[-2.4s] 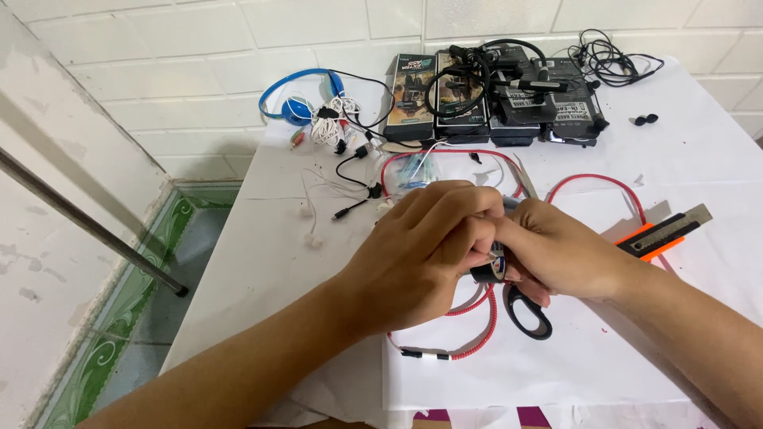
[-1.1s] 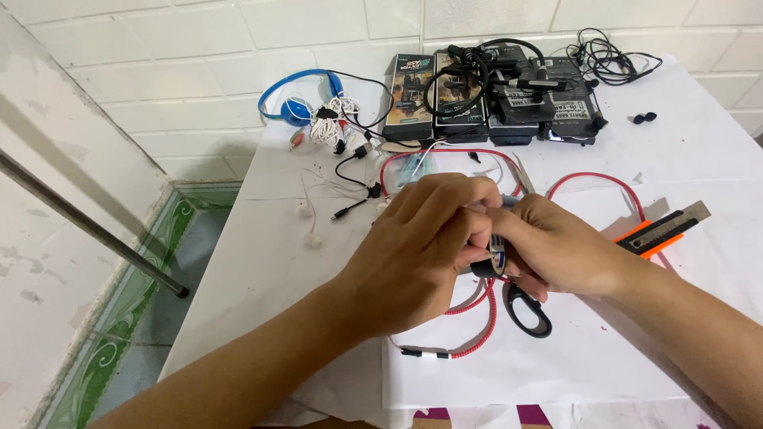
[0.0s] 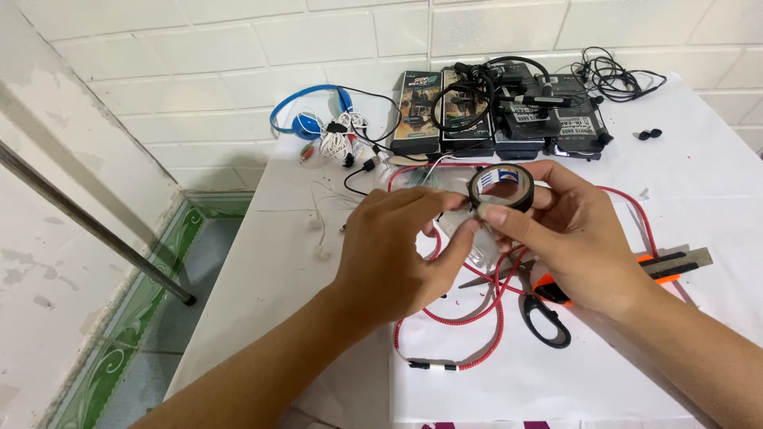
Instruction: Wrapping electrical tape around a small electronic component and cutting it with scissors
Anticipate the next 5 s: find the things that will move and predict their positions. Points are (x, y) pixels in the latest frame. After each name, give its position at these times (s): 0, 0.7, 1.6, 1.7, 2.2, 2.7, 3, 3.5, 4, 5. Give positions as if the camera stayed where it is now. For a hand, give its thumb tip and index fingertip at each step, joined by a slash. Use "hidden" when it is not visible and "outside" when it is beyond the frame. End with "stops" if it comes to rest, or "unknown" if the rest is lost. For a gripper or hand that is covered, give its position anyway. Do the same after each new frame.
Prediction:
black electrical tape roll: (501, 191) (491, 206) (487, 207) (485, 209) (485, 215) (484, 212) (484, 208) (490, 212) (501, 195) (470, 234)
left hand: (472, 224)/(463, 205) (457, 230)/(452, 236) (464, 200)/(447, 218) (459, 198)/(448, 216) (461, 202)/(440, 231) (462, 203)/(439, 225) (457, 201)/(449, 218) (466, 213)/(445, 232) (388, 162)/(393, 182) (387, 233)/(383, 226)
right hand: (493, 213)/(500, 187) (476, 232)/(506, 208) (496, 196)/(483, 217) (493, 198)/(481, 223) (498, 197)/(492, 250) (496, 203)/(482, 238) (485, 210)/(477, 221) (486, 217)/(470, 223) (487, 222)/(482, 183) (463, 261)/(474, 211)

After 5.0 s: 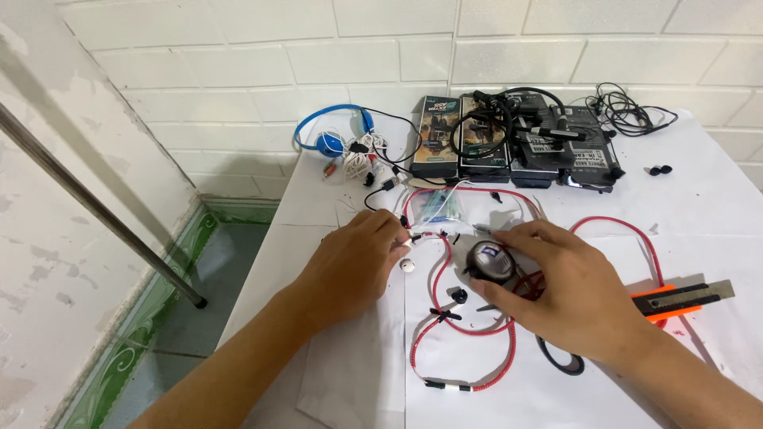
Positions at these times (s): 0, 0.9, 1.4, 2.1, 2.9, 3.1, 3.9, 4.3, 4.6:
white earbud with red cable: (408, 241) (394, 253) (416, 260) (432, 258) (437, 251) (438, 249) (432, 245) (435, 241) (436, 227)
small white earbud cap: (408, 265) (427, 267) (438, 269) hidden hidden hidden (459, 236) (450, 244) (470, 231)
left hand: (406, 253)/(401, 246) (393, 259)/(374, 264) (411, 266)/(396, 275) (433, 295)/(413, 297) (441, 290)/(418, 293) (445, 280)/(423, 288) (431, 254)/(416, 258) (444, 259)/(441, 230) (453, 241)/(440, 231)
right hand: (480, 286)/(491, 238) (408, 272)/(417, 275) (444, 280)/(450, 276) (439, 269)/(442, 280) (445, 261)/(446, 265) (446, 257)/(450, 262) (462, 245)/(459, 233) (454, 250)/(451, 244) (474, 224)/(472, 237)

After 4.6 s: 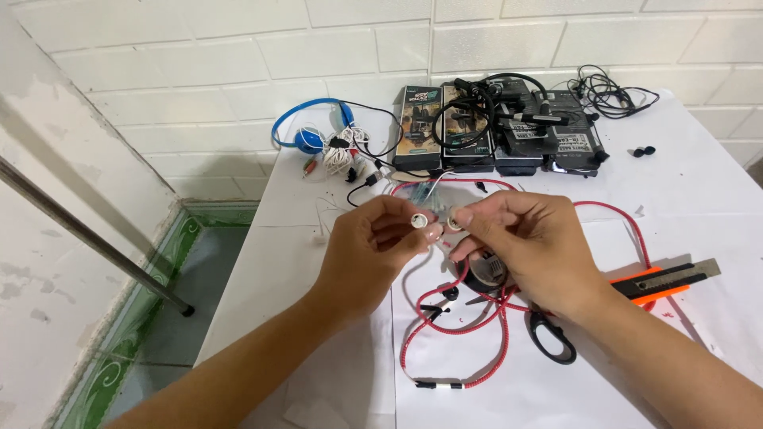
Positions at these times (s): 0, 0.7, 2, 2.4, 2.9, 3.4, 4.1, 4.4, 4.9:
white earbud with red cable: (418, 220) (440, 220) (441, 228) (439, 225) (439, 228) (429, 225) (430, 218) (430, 217) (440, 222)
small white earbud cap: (454, 223) (454, 222) (450, 223) (447, 223) (447, 225) (435, 223) (435, 217) (434, 217) (447, 221)
left hand: (437, 234)/(424, 225) (448, 237)/(449, 218) (454, 246)/(440, 222) (448, 235)/(441, 217) (445, 241)/(441, 218) (432, 233)/(432, 213) (435, 229)/(432, 208) (430, 227)/(411, 165) (440, 231)/(428, 169)
right hand: (458, 215)/(457, 229) (465, 222)/(461, 221) (462, 233)/(459, 215) (463, 225)/(451, 216) (457, 238)/(450, 227) (450, 247)/(431, 226) (440, 266)/(432, 261) (439, 263)/(453, 281) (455, 222)/(459, 262)

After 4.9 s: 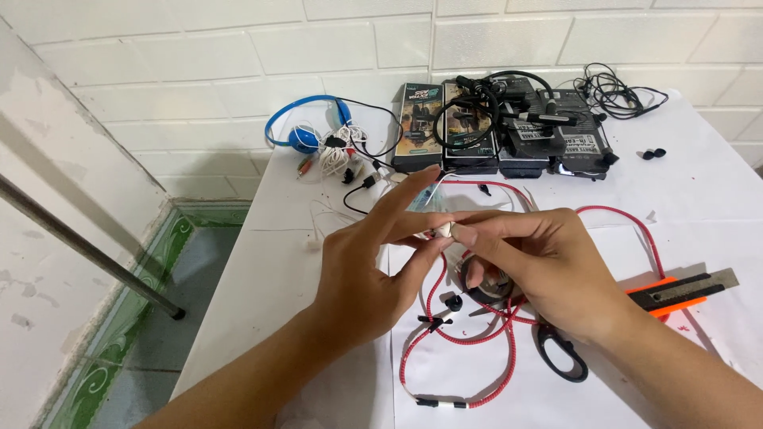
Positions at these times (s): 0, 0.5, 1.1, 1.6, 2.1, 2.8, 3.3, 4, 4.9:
white earbud with red cable: (442, 230) (450, 240) (435, 225) (447, 234) (443, 240) (446, 243) (440, 255) (437, 257) (440, 248)
small white earbud cap: (451, 229) (457, 240) (441, 232) (453, 234) hidden hidden hidden hidden (446, 248)
left hand: (443, 240)/(431, 173) (455, 250)/(441, 182) (438, 232)/(418, 178) (450, 244)/(440, 212) (444, 242)/(442, 218) (448, 248)/(449, 210) (442, 262)/(453, 248) (441, 266)/(450, 269) (444, 255)/(433, 266)
right hand: (459, 229)/(462, 272) (463, 228)/(461, 264) (460, 253)/(452, 212) (460, 251)/(458, 229) (452, 267)/(451, 242) (454, 263)/(450, 236) (456, 273)/(438, 241) (449, 276)/(433, 256) (453, 269)/(434, 231)

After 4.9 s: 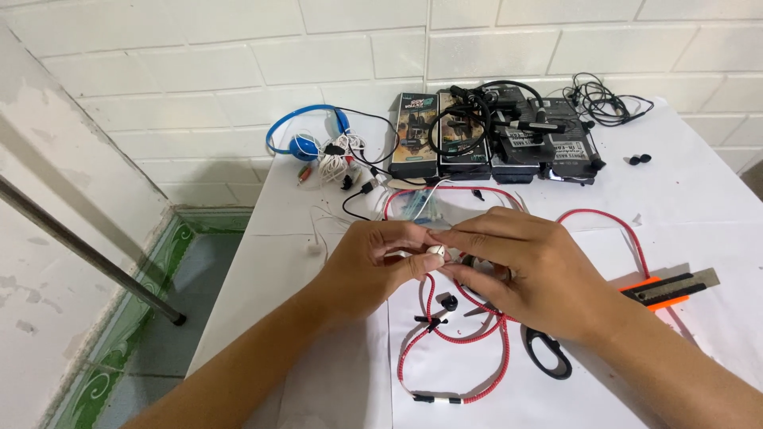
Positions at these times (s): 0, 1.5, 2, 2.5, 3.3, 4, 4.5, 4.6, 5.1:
white earbud with red cable: (435, 251) (431, 242) (432, 241) (434, 238) (455, 232) (453, 235) (447, 235) (449, 238) (460, 239)
small white earbud cap: (441, 251) (437, 240) (438, 240) (440, 237) (461, 232) (459, 233) (454, 233) (455, 237) (466, 237)
left hand: (440, 258)/(429, 269) (436, 250)/(433, 233) (436, 250)/(432, 233) (438, 249)/(437, 233) (456, 238)/(458, 223) (464, 244)/(456, 233) (468, 249)/(455, 232) (469, 250)/(460, 234) (470, 247)/(471, 230)

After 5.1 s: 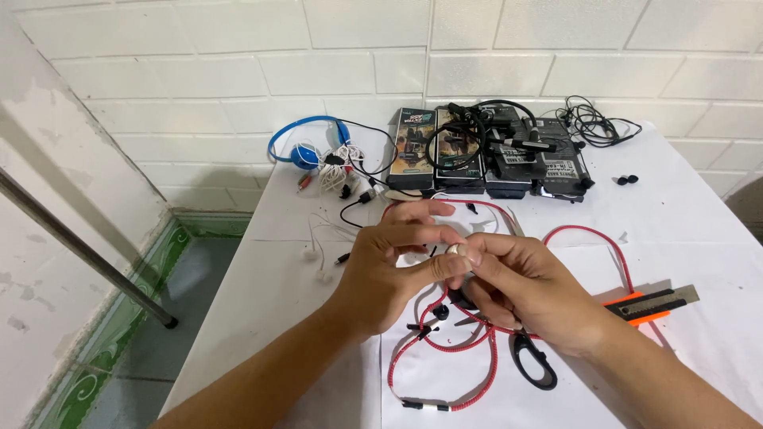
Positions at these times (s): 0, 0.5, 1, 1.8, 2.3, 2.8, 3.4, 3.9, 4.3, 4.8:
black electrical tape roll: (469, 290) (469, 290) (469, 290) (469, 290) (469, 290) (469, 290) (477, 269) (471, 266) (471, 271) (475, 271)
white earbud with red cable: (453, 250) (455, 253) (459, 253) (451, 272) (449, 273) (426, 256) (437, 302) (441, 292) (442, 294) (440, 288)
small white earbud cap: (459, 249) (459, 253) (462, 253) (457, 272) (454, 275) hidden hidden hidden hidden hidden
left hand: (463, 259)/(464, 242) (468, 273)/(468, 245) (455, 256)/(469, 245) (455, 284)/(457, 265) (457, 283)/(458, 267) (436, 267)/(431, 255) (444, 316)/(445, 302) (451, 306)/(446, 285) (451, 310)/(446, 288) (453, 304)/(441, 285)
right hand: (468, 250)/(457, 284) (463, 252)/(464, 277) (460, 263)/(456, 256) (469, 266)/(456, 281) (463, 269)/(461, 288) (476, 264)/(463, 258) (485, 260)/(479, 250) (484, 261)/(485, 247) (486, 270)/(487, 257) (481, 271)/(494, 261)

